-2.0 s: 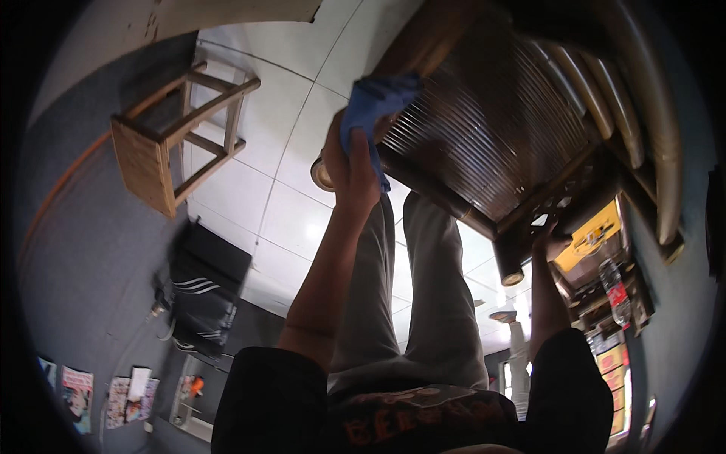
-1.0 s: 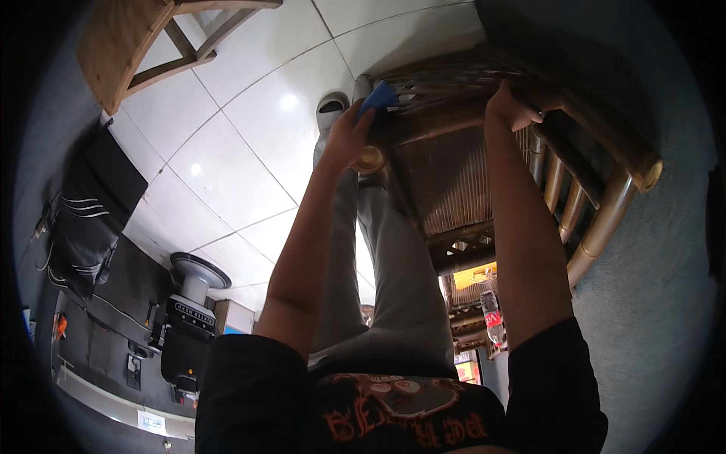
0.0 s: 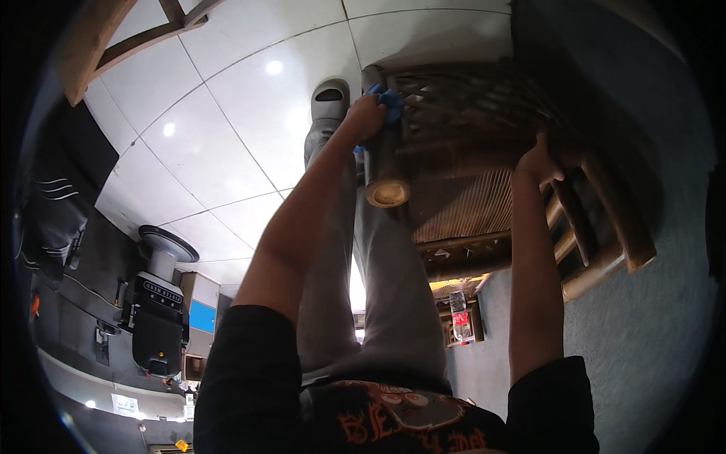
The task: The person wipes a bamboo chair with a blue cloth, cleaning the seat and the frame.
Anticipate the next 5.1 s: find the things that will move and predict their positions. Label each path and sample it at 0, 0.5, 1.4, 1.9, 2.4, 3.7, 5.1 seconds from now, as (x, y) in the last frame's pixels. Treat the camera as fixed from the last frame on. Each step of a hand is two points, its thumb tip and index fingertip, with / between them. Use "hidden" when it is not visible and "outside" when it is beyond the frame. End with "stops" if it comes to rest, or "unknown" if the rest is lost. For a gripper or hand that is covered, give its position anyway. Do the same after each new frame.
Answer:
blue cleaning cloth: (388, 106) (380, 74) (373, 157) (497, 196) (469, 247) (423, 163) (501, 182)
left hand: (383, 104)/(378, 104) (381, 81)/(376, 84) (365, 179)/(363, 165) (481, 235)/(487, 184) (439, 252)/(469, 234) (401, 142)/(391, 140) (404, 139)/(395, 140)
right hand: (540, 129)/(553, 166) (547, 137)/(556, 160) (531, 123)/(548, 160) (529, 118)/(551, 164) (530, 178)/(504, 158) (397, 200)/(418, 171) (495, 191)/(517, 185)

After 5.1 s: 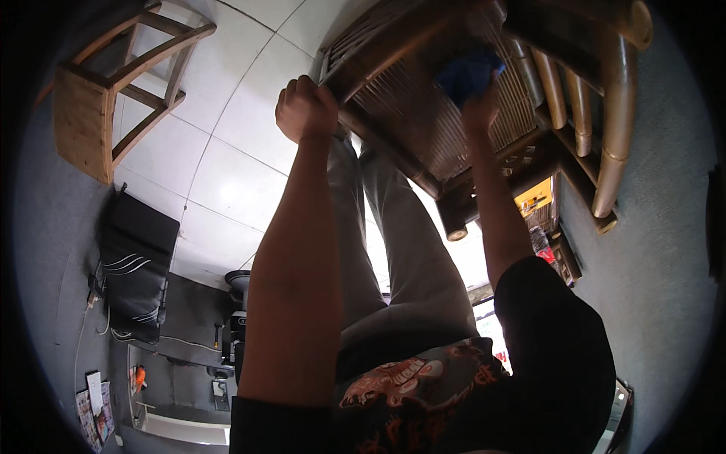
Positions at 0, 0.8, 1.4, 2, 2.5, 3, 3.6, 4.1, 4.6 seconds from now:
blue cleaning cloth: (470, 75) (384, 134) (343, 127) (397, 160) (414, 174) (338, 106) (399, 200) (402, 189) (293, 112)
left hand: (316, 87)/(311, 93) (302, 92)/(302, 96) (306, 90)/(306, 95) (294, 92)/(294, 94) (293, 85)/(290, 90) (294, 81)/(289, 84) (286, 73)/(278, 76) (284, 72)/(273, 76) (279, 73)/(272, 76)
right hand: (470, 87)/(488, 68) (384, 169)/(371, 150) (364, 155)/(350, 129) (421, 190)/(410, 170) (405, 184)/(419, 170) (346, 136)/(348, 115) (410, 208)/(404, 201) (411, 182)/(406, 173) (315, 123)/(304, 124)

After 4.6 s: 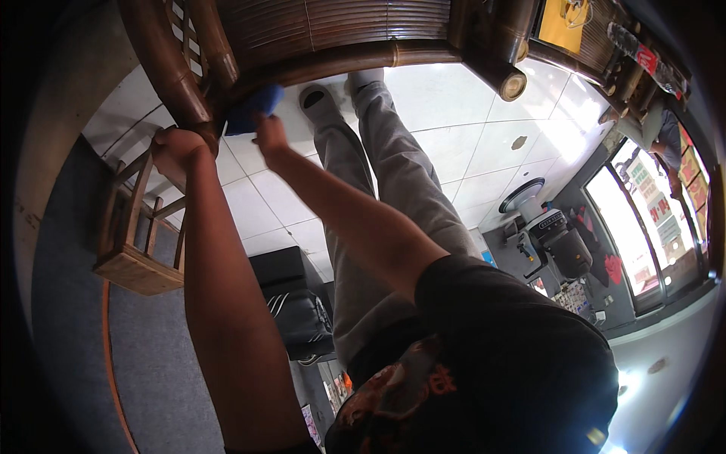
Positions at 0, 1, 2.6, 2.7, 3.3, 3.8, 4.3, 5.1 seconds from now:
blue cleaning cloth: (254, 109) (291, 51) (331, 25) (343, 10) outside outside stops
left hand: (161, 136)/(172, 134) (164, 132)/(174, 129) (174, 133)/(184, 130) (174, 131)/(183, 129) (177, 129)/(187, 127) (173, 134)/(184, 131) (165, 142)/(176, 138) (154, 151)/(160, 155)
right hand: (260, 106)/(260, 114) (351, 39)/(345, 34) (318, 36)/(339, 10) (334, 20)/outside outside outside/(552, 0) outside/(520, 3) outside

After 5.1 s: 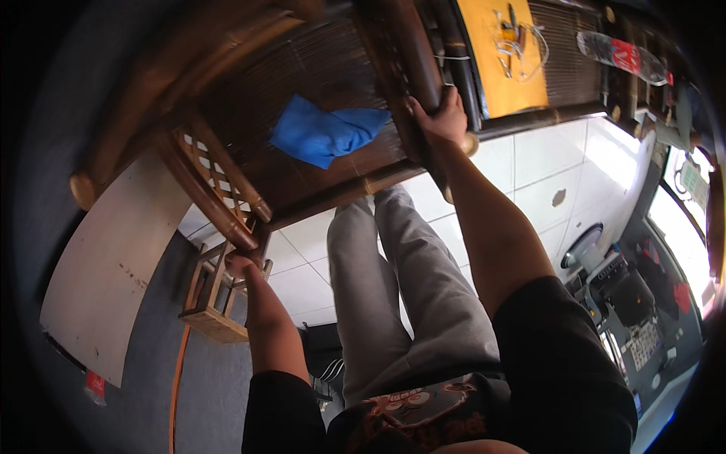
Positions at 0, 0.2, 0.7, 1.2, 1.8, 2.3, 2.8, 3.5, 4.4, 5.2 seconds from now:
blue cleaning cloth: (324, 132) (324, 132) (324, 132) (324, 132) (334, 130) (324, 128) (277, 101) (353, 157) (330, 120) (319, 112)
left hand: (226, 254)/(231, 256) (227, 255)/(234, 254) (250, 203)/(239, 198) (291, 128)/(280, 139) (302, 119)/(291, 120) (305, 126)/(295, 132) (304, 150)/(300, 135) (373, 167)/(367, 162) (361, 181)/(366, 163) (291, 78)/(270, 52)

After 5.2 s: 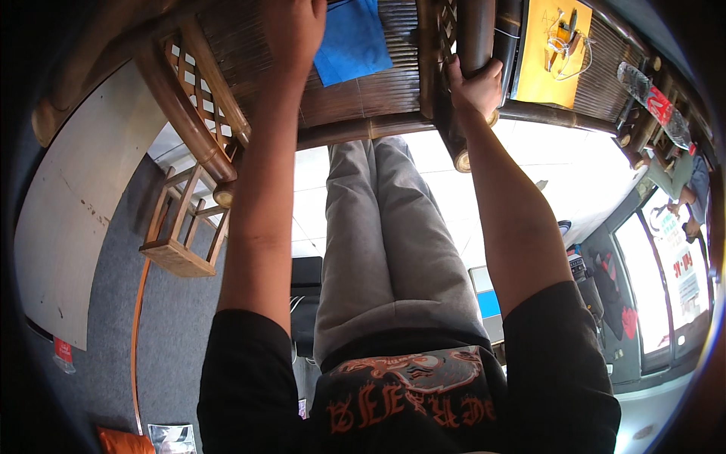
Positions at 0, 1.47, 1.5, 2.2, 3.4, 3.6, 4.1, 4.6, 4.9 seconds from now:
blue cleaning cloth: (352, 41) outside outside (369, 13) (448, 116) (459, 100) (453, 124) (508, 142) (519, 104)
left hand: outside outside outside (405, 42)/(412, 22) (403, 83)/(459, 69) (439, 82)/(470, 85) (483, 86)/(504, 96) (574, 127)/(583, 87) unknown
right hand: (452, 61)/(487, 70) (449, 66)/(481, 69) (449, 67)/(481, 70) (448, 64)/(480, 70) (455, 67)/(471, 70) (453, 68)/(459, 65) (508, 81)/(496, 68) (536, 183)/(502, 140) (544, 142)/(537, 129)

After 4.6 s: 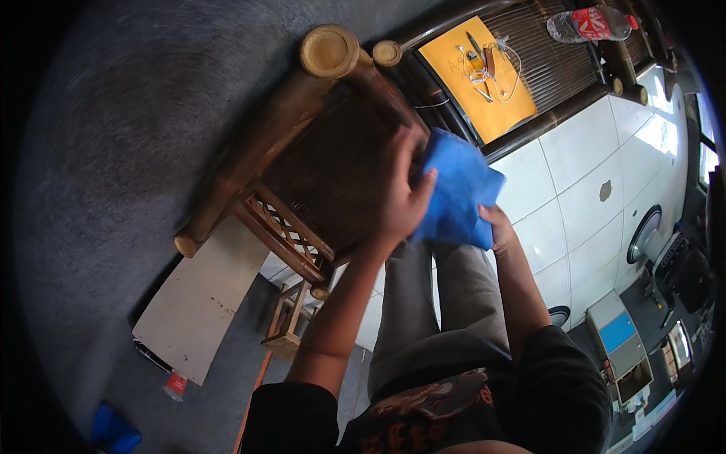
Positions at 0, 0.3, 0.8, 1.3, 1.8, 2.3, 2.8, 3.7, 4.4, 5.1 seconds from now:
blue cleaning cloth: (456, 191) (470, 153) (437, 86) (371, 38) (372, 40) (379, 45) (424, 92) (425, 145) (383, 82) (439, 179)
left hand: (425, 168)/(418, 138) (272, 89)/(269, 84) (287, 68)/(278, 79) (283, 77)/(275, 90) (277, 75)/(271, 90) (274, 78)/(270, 96) (274, 79)/(269, 96) (271, 76)/(267, 93) (266, 81)/(263, 95) (267, 83)/(266, 94)
right hand: (478, 209)/(456, 191) (476, 174)/(475, 166) (426, 81)/(436, 80) (353, 54)/(361, 40) (356, 41)/(359, 41) (369, 56)/(379, 50) (402, 115)/(406, 101) (428, 178)/(430, 152) (382, 108)/(387, 89) (453, 207)/(445, 185)

